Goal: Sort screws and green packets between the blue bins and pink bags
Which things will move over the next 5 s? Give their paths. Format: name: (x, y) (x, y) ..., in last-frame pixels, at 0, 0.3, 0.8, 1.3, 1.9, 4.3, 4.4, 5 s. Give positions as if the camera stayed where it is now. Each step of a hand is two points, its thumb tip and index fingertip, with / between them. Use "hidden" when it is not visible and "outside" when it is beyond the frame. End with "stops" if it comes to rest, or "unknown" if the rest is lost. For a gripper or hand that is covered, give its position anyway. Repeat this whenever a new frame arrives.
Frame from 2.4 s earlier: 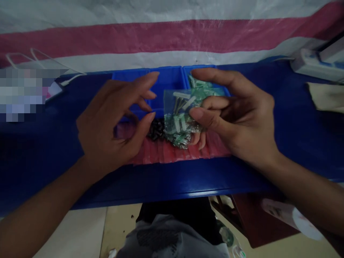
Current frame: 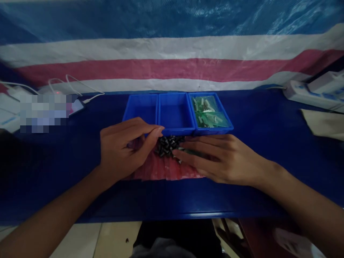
green packet of screws and wall plugs: (191, 150) (199, 134) (189, 134) (182, 132) (186, 144) (212, 117) stops
small dark screw: hidden hidden hidden hidden hidden (188, 134) (185, 126) (164, 105)
left hand: (161, 128)/(166, 135) (173, 147)/(190, 140) (164, 136)/(176, 118) (174, 140)/(171, 122) (172, 141)/(181, 136) unknown
right hand: (192, 160)/(175, 156) (202, 139)/(196, 126) (192, 145)/(199, 132) (196, 147)/(185, 137) (198, 141)/(193, 144) (192, 134)/(188, 135) (195, 127)/(188, 127) (182, 151)/(177, 153)

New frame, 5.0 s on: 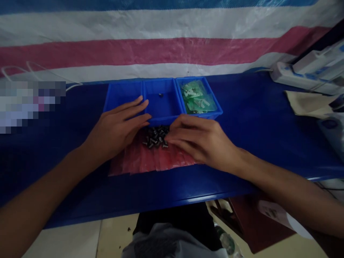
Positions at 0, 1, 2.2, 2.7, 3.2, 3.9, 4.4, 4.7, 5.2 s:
small dark screw: (166, 139) (164, 97) stops
small dark screw: hidden (169, 140) (177, 138) (157, 100) stops
small dark screw: hidden hidden hidden (172, 137) (177, 129) (167, 109) (159, 93) stops
right hand: (169, 141)/(164, 144) (172, 142)/(163, 138) (173, 136)/(175, 136) (179, 137)/(171, 142) (176, 129)/(175, 130) (181, 117)/(170, 106) (175, 140)/(169, 143) (176, 133)/(166, 135) (173, 131)/(172, 133)

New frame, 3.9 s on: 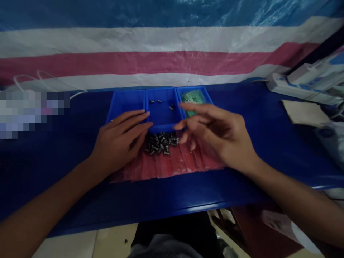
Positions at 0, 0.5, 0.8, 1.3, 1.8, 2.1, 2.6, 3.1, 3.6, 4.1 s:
small dark screw: (169, 117) (162, 103) stops
small dark screw: hidden hidden (172, 138) (176, 142) (163, 108) stops
small dark screw: hidden hidden hidden hidden hidden (175, 144) (185, 134) (177, 126) (172, 116) (172, 116)
right hand: (183, 127)/(172, 116) (177, 147)/(171, 150) (178, 141)/(168, 142) (175, 140)/(174, 141) (178, 144)/(173, 151) (179, 146)/(173, 152) (175, 144)/(175, 137) (181, 127)/(176, 126) (171, 159)/(166, 165) (174, 147)/(170, 149)

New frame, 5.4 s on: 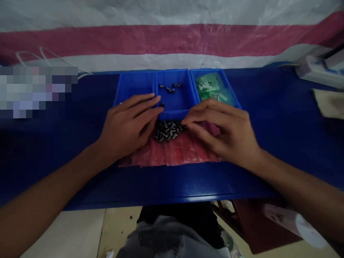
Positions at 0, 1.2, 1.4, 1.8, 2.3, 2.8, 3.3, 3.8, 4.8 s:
right hand: (187, 126)/(180, 129) (183, 137)/(172, 134) (182, 137)/(173, 137) (182, 134)/(176, 137) (186, 132)/(189, 134) (184, 138)/(177, 138) (192, 130)/(181, 138) (196, 113)/(194, 120) (179, 138)/(171, 138)

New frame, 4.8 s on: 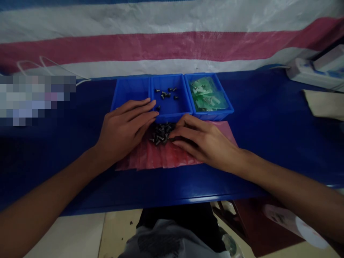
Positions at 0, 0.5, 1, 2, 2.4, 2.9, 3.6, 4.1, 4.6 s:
small dark screw: hidden hidden hidden (187, 128) (180, 101) (174, 95) stops
small dark screw: hidden hidden hidden hidden hidden hidden (194, 124) (163, 105) (163, 105)
right hand: (175, 140)/(167, 141) (176, 138)/(171, 140) (195, 104)/(190, 95) (179, 136)/(179, 128) (191, 111)/(187, 102) (173, 142)/(166, 144) (191, 112)/(185, 120) (199, 107)/(191, 95) (174, 141)/(167, 143)

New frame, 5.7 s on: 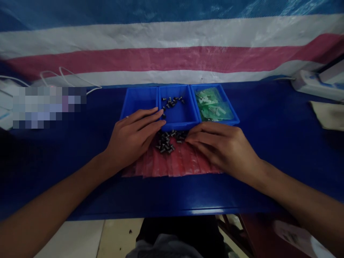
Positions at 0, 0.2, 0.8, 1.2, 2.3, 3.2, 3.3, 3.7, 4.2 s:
small dark screw: hidden (193, 132) (196, 141) (187, 111) (187, 111) hidden hidden hidden hidden
small dark screw: hidden hidden hidden hidden hidden hidden hidden (182, 137) (195, 142)
right hand: (192, 140)/(185, 146) (193, 132)/(193, 131) (192, 130)/(191, 137) (179, 151)/(168, 152) (190, 137)/(191, 144) (180, 157)/(163, 151) (176, 158)/(166, 154) (186, 142)/(179, 145) (190, 137)/(191, 145)

